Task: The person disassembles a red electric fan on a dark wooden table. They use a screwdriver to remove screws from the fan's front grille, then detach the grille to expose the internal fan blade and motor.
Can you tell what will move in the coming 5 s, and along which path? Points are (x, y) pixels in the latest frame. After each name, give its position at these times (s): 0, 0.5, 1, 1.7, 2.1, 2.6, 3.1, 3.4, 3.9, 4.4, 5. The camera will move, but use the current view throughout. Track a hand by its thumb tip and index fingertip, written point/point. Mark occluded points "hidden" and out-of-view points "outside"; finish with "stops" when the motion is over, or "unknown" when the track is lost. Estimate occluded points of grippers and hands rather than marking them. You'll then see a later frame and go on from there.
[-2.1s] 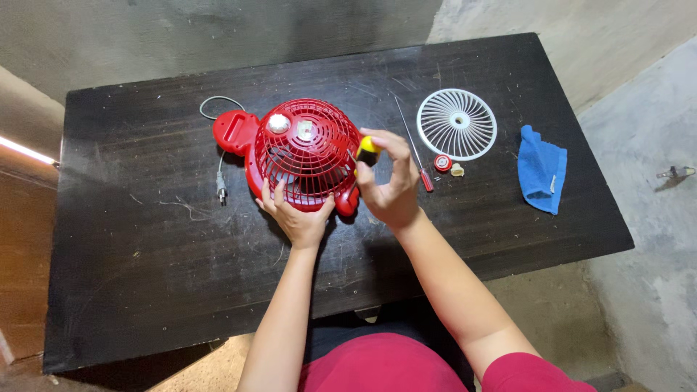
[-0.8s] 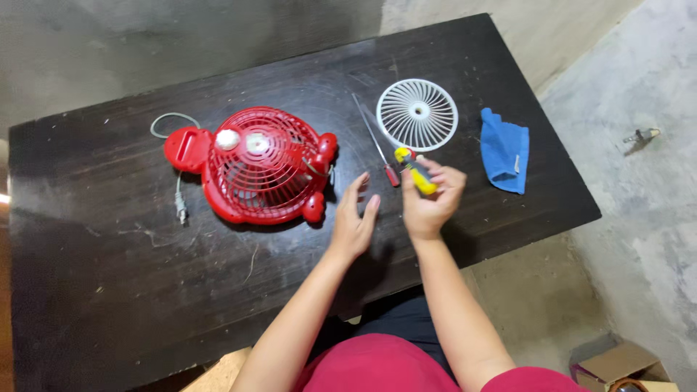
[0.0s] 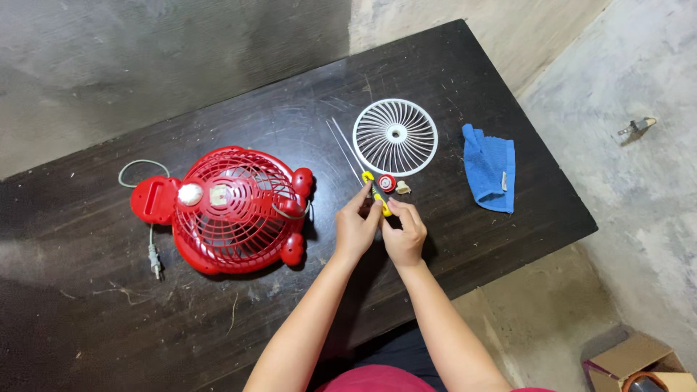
red fan body with domed grille: (233, 211) (233, 211) (233, 211) (236, 203) (232, 203) (238, 197) (236, 196) (238, 186) (236, 197) (233, 201) (234, 213)
left hand: (379, 204)/(370, 184) (376, 225)/(361, 194) (371, 232)/(361, 205) (251, 259)/(181, 246) (258, 261)/(174, 245) (197, 256)/(180, 237) (216, 253)/(184, 238) (216, 251)/(185, 238) (219, 250)/(189, 234) (205, 258)/(172, 246) (264, 207)/(214, 174)
right hand: (380, 212)/(391, 205) (375, 207)/(389, 201) (372, 208)/(386, 202) (260, 251)/(277, 213) (258, 246)/(273, 209) (259, 235)/(280, 200) (259, 231)/(275, 198) (262, 218)/(282, 187) (258, 240)/(269, 211) (256, 247)/(272, 223) (298, 235)/(299, 227)

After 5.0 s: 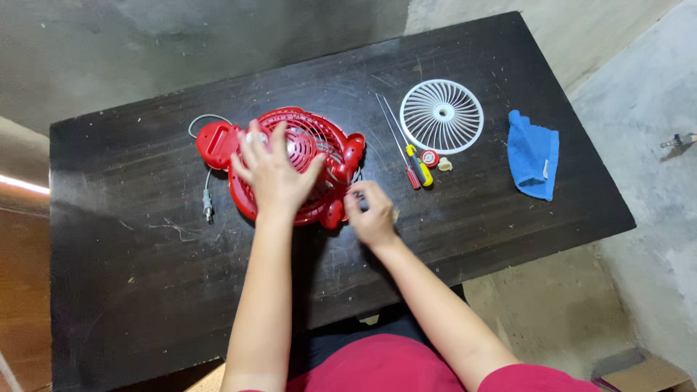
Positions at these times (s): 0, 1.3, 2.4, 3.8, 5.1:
red fan body with domed grille: (292, 166) (295, 164) (294, 170) (309, 172) (309, 140)
left hand: (323, 162)/(284, 123) (309, 174)/(269, 142) (229, 182)/(222, 178) (251, 208)/(255, 205) (250, 190)/(242, 184)
right hand: (347, 196)/(350, 188) (376, 133)/(369, 138) (303, 167)/(322, 118) (360, 154)/(367, 151) (382, 129)/(382, 119)

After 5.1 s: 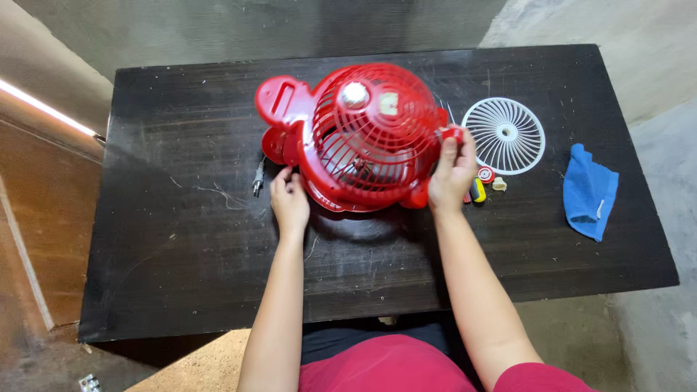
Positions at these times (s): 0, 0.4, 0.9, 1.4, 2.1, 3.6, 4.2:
red fan body with domed grille: (370, 135) (403, 123) (392, 137) (389, 142) (369, 157) (400, 110) (396, 134)
red spoked front fan frame: (332, 187) (335, 177) (325, 187) (287, 181) (286, 187) stops
left hand: (298, 174)/(290, 167) (287, 190)/(279, 169) (359, 200)/(331, 175) (312, 196)/(301, 169) (318, 164)/(328, 154) (344, 134)/(339, 121) (338, 159)/(347, 161)
right hand: (450, 137)/(450, 127) (484, 137)/(484, 125) (470, 152)/(471, 143) (467, 160)/(464, 150) (414, 170)/(438, 154) (465, 124)/(464, 89) (450, 145)/(453, 131)

